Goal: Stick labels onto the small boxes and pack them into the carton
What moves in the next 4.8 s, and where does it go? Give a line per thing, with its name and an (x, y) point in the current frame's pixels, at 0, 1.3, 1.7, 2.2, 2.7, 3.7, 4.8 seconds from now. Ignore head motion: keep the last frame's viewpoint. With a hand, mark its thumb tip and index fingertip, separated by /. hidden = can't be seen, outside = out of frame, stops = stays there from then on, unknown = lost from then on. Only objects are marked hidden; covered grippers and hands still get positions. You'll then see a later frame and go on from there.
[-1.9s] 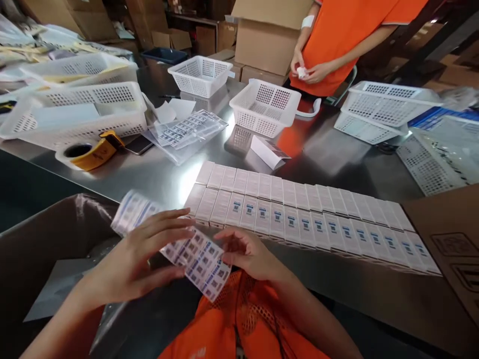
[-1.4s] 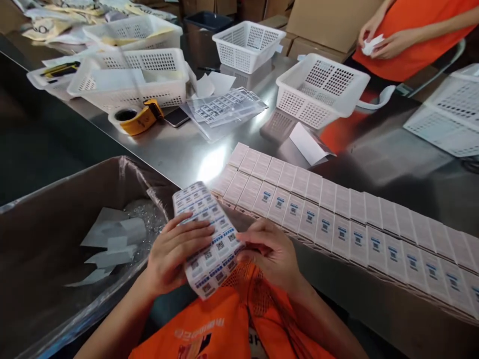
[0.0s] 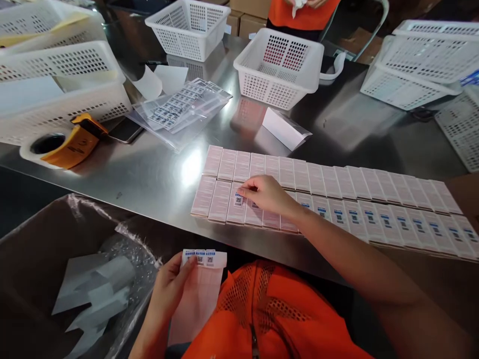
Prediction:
QR label backing sheet: (197, 294) (206, 273) (206, 275) (201, 275) (206, 270) hidden (205, 266)
QR code sticker: (210, 259) (216, 245) (222, 196) stops
QR code sticker: (200, 258) (209, 243) (208, 245) (203, 246) (206, 243) (204, 191) (205, 191)
left hand: (197, 255)/(200, 257) (204, 240)/(208, 248) (203, 243)/(208, 246) (197, 245)/(201, 250) (199, 240)/(204, 246) unknown
right hand: (236, 190)/(242, 201) (219, 241)/(223, 243) (219, 185)/(228, 191) (219, 187)/(228, 193) (215, 208)/(215, 192) (205, 182)/(213, 189) (208, 226)/(204, 232)

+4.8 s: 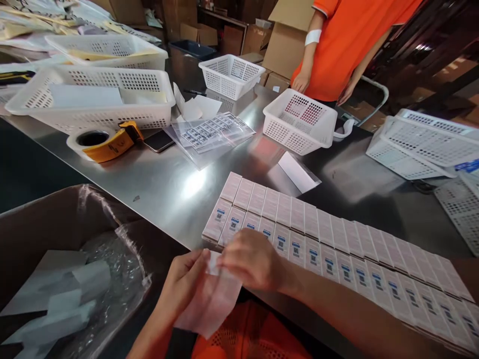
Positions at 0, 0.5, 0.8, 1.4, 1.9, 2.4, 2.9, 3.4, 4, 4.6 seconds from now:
QR label backing sheet: (212, 297) (201, 307) (203, 316) (210, 317) (241, 294) (243, 266) (253, 315) (239, 281) (217, 312) (215, 313)
QR code sticker: (215, 262) (233, 183) stops
QR code sticker: hidden hidden hidden hidden hidden hidden hidden (265, 262) (248, 191) (245, 191)
QR code sticker: hidden hidden hidden hidden hidden hidden hidden (250, 262) (222, 266) (220, 271)
left hand: (209, 250)/(210, 272) (195, 272)/(189, 296) (197, 279)/(190, 305) (204, 278)/(198, 305) (232, 262)/(222, 289) (210, 239)/(225, 240) (225, 256)/(233, 252) (238, 263)/(232, 258) (215, 270)/(206, 275) (212, 274)/(205, 277)
right hand: (225, 254)/(218, 259) (233, 177)/(237, 184) (233, 177)/(237, 184) (234, 181)/(237, 186) (247, 212)/(246, 202) (265, 287)/(252, 246) (269, 258)/(258, 256) (261, 263)/(259, 261) (245, 184)/(247, 190) (243, 184)/(248, 192)

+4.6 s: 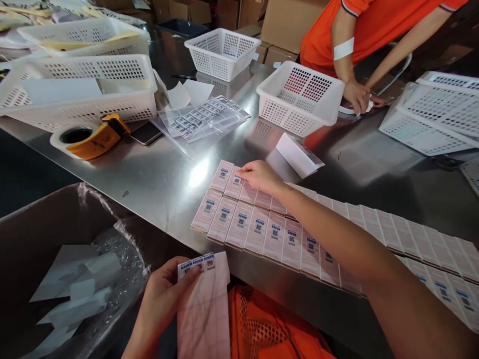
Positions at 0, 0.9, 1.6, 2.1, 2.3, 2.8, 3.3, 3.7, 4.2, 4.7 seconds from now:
QR label backing sheet: (204, 304) (231, 308) (227, 306) (248, 306) (255, 301) (258, 316) (254, 311) (256, 313) (269, 311) (279, 316)
QR code sticker: (210, 262) (248, 277) (253, 185) stops
QR code sticker: hidden (222, 266) (222, 267) (242, 262) (252, 266) (271, 186) (267, 190) stops
QR code sticker: hidden hidden hidden hidden hidden (236, 262) (231, 262) (233, 265) (251, 263) (274, 270)
left hand: (200, 266)/(197, 269) (226, 268)/(221, 267) (227, 270)/(220, 272) (244, 264)/(240, 261) (247, 258)/(248, 262) (247, 263)/(250, 266) (243, 262)/(246, 261) (246, 266)/(248, 263) (260, 264)/(260, 271) unknown
right hand: (236, 173)/(241, 181) (249, 271)/(251, 268) (252, 175)/(255, 183) (256, 182)/(262, 162) (256, 257)/(255, 248) (272, 176)/(273, 181) (268, 182)/(270, 189) (266, 185)/(269, 189) (263, 245)/(261, 229) (277, 280)/(280, 287)

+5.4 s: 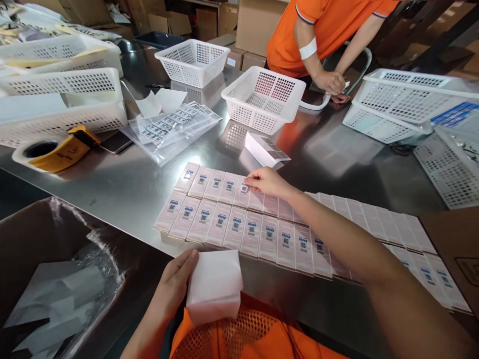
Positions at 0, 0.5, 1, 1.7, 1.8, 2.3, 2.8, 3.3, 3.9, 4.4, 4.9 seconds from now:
QR label backing sheet: (215, 285) (219, 288) (226, 263) (240, 276) (240, 290) (228, 306) (225, 299) (227, 306) (248, 304) (240, 311) (243, 305)
QR code sticker: hidden hidden hidden (262, 250) (263, 252) (260, 190) stops
QR code sticker: hidden hidden hidden (249, 249) (249, 250) (237, 260) (234, 257) (237, 262) (265, 266) (273, 195) (271, 195)
QR code sticker: hidden hidden hidden (237, 249) (236, 249) (225, 257) (223, 255) (226, 259) (242, 255) (240, 261) (242, 262)
left hand: (201, 249)/(210, 249) (205, 250)/(214, 251) (192, 227)/(211, 227) (238, 258)/(228, 243) (236, 254)/(228, 252) (230, 260)/(220, 264) (227, 257)/(220, 261) (229, 262)/(221, 265) (241, 254)/(231, 263) (244, 262)/(234, 269) (245, 264)/(233, 271)
right hand: (240, 182)/(247, 188) (241, 184)/(244, 173) (238, 283)/(226, 253) (260, 252)/(253, 232) (261, 252)/(260, 245) (257, 181)/(263, 188) (256, 183)/(261, 192) (257, 187)/(260, 178) (271, 256)/(270, 254) (268, 186)/(274, 193) (269, 188)/(271, 192)

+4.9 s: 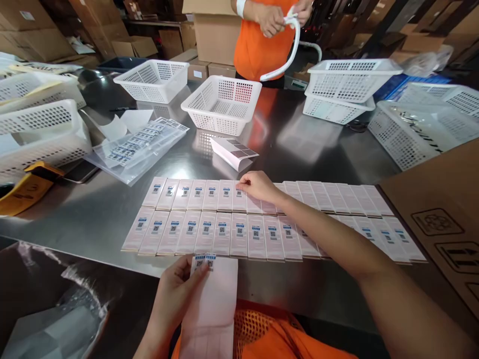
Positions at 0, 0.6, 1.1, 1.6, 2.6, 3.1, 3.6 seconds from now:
QR label backing sheet: (211, 304) (226, 302) (225, 307) (223, 305) (252, 298) (247, 303) (249, 301)
QR code sticker: (210, 262) (223, 258) (255, 194) stops
QR code sticker: hidden hidden (211, 264) (211, 260) (246, 271) (267, 195) (266, 196)
left hand: (211, 264)/(204, 274) (217, 251)/(216, 267) (218, 259)/(214, 275) (217, 258)/(214, 272) (242, 244)/(235, 265) (226, 254)/(221, 277) (227, 251)/(222, 275)
right hand: (236, 186)/(240, 190) (229, 257)/(232, 256) (255, 184)/(258, 189) (255, 188)/(255, 193) (257, 282)/(256, 285) (265, 189)/(267, 194) (265, 193)/(266, 196)

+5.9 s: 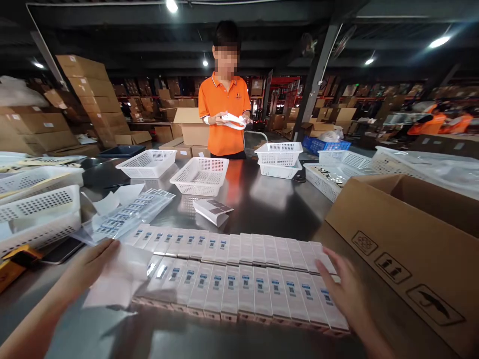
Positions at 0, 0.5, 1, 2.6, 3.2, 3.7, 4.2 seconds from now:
QR label backing sheet: (118, 276) (179, 323) (201, 338) outside outside (223, 312) (231, 315)
left hand: (124, 246)/(119, 244) (176, 263)/(172, 274) (207, 286)/(208, 289) (184, 339)/(184, 345) (189, 340)/(189, 346) unknown
right hand: (314, 262)/(314, 251) (200, 315)/(189, 286) (230, 295)/(212, 296) (230, 239)/(240, 246) (231, 245)/(232, 236) (224, 303)/(226, 297) (243, 294)/(238, 296)

